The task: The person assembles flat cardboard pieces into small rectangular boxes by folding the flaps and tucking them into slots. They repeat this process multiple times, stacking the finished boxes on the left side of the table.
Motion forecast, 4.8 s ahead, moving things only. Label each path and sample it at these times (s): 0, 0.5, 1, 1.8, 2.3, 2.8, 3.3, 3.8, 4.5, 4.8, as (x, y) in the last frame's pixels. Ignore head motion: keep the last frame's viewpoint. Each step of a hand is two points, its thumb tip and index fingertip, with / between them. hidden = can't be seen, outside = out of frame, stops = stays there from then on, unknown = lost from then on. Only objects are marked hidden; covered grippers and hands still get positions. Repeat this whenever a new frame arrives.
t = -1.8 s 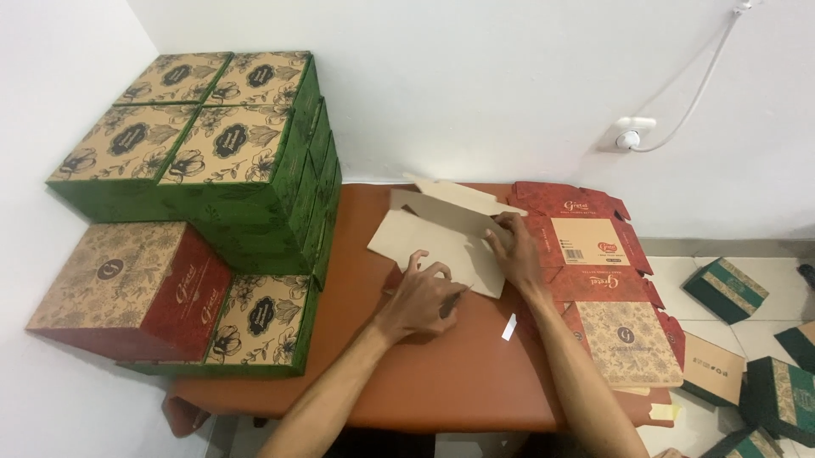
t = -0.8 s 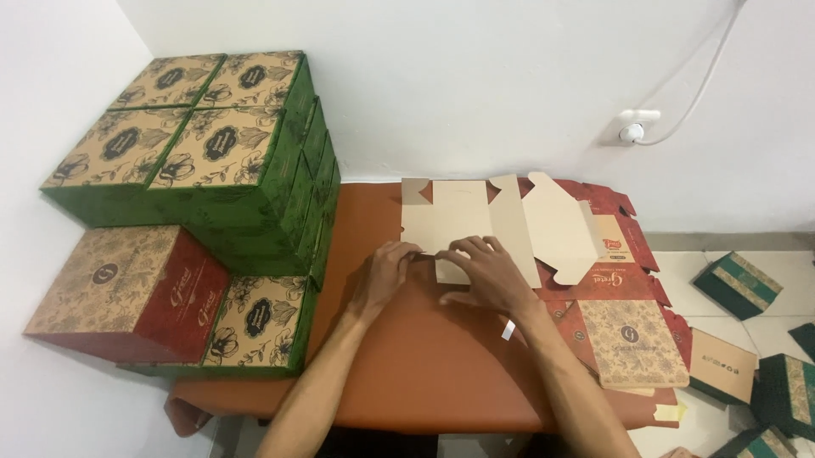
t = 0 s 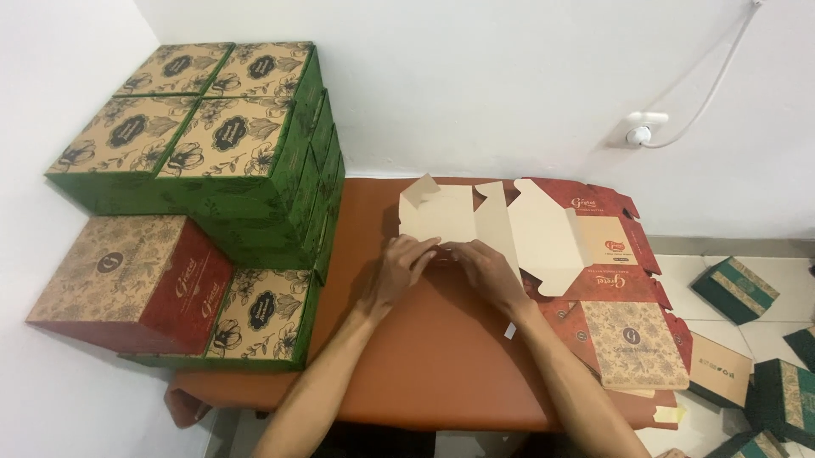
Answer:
red and tan floral cardboard box: (469, 229) (469, 229) (468, 228) (462, 225) (459, 225) (460, 224) (445, 222) (435, 243) (431, 234) (433, 227)
left hand: (435, 253)/(441, 241) (438, 257)/(439, 246) (437, 264)/(439, 249) (432, 265)/(435, 253) (430, 267)/(434, 256) (431, 268)/(432, 255) (439, 261)/(441, 251) (418, 247)/(421, 243) (439, 275)/(432, 251) (419, 257)/(427, 252)
right hand: (454, 255)/(443, 251) (450, 260)/(447, 244) (452, 267)/(454, 229) (462, 258)/(466, 252) (452, 258)/(455, 246) (446, 261)/(451, 260) (447, 254)/(454, 254) (490, 233)/(482, 223) (466, 248)/(461, 263) (480, 249)/(469, 259)

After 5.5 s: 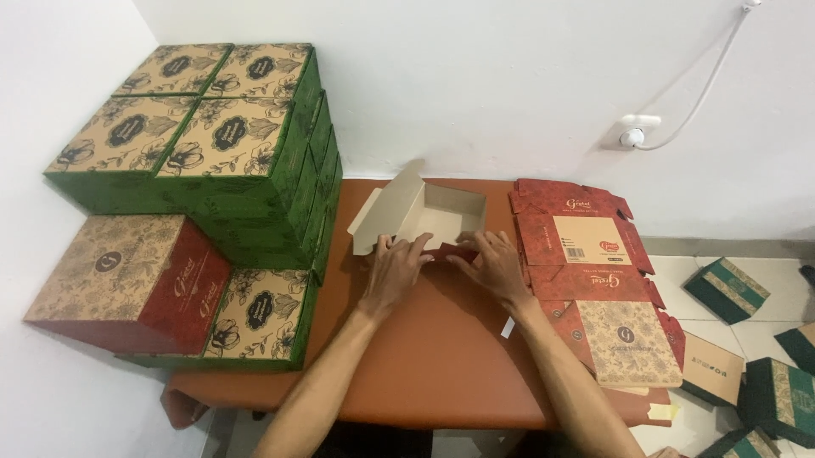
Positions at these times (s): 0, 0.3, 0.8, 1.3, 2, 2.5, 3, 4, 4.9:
red and tan floral cardboard box: (433, 221) (433, 220) (430, 221) (425, 222) (429, 231) (447, 253) (440, 257) (437, 243) (438, 241)
left hand: (430, 255)/(430, 238) (417, 253)/(433, 236) (422, 248)/(417, 241) (424, 249)/(424, 238) (415, 264)/(432, 263) (403, 254)/(418, 261) (389, 224)/(384, 209) (398, 232)/(396, 201) (413, 265)/(407, 206)
right hand: (450, 255)/(460, 241) (463, 250)/(469, 244) (463, 251)/(469, 242) (453, 257)/(458, 249) (474, 237)/(474, 222) (490, 241)/(462, 230) (499, 218)/(504, 202) (475, 237)/(484, 210) (453, 261)/(460, 218)

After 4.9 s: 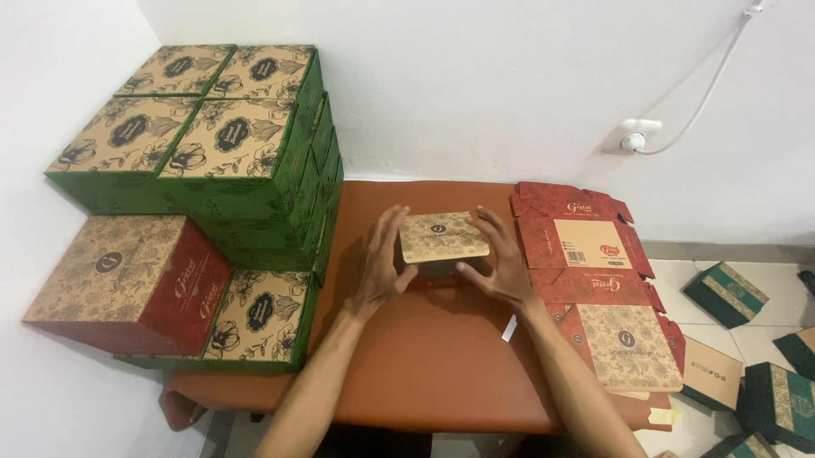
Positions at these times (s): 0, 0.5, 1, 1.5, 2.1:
red and tan floral cardboard box: (441, 244) (434, 245) (432, 247) (433, 248) (374, 298)
left hand: (415, 268)/(409, 208) (430, 271)/(438, 252) (427, 279)/(436, 257) (436, 285)/(430, 231) (412, 342)/(353, 288)
right hand: (455, 264)/(463, 221) (452, 262)/(450, 247) (452, 269)/(450, 253) (447, 276)/(442, 256) (471, 248)/(466, 221)

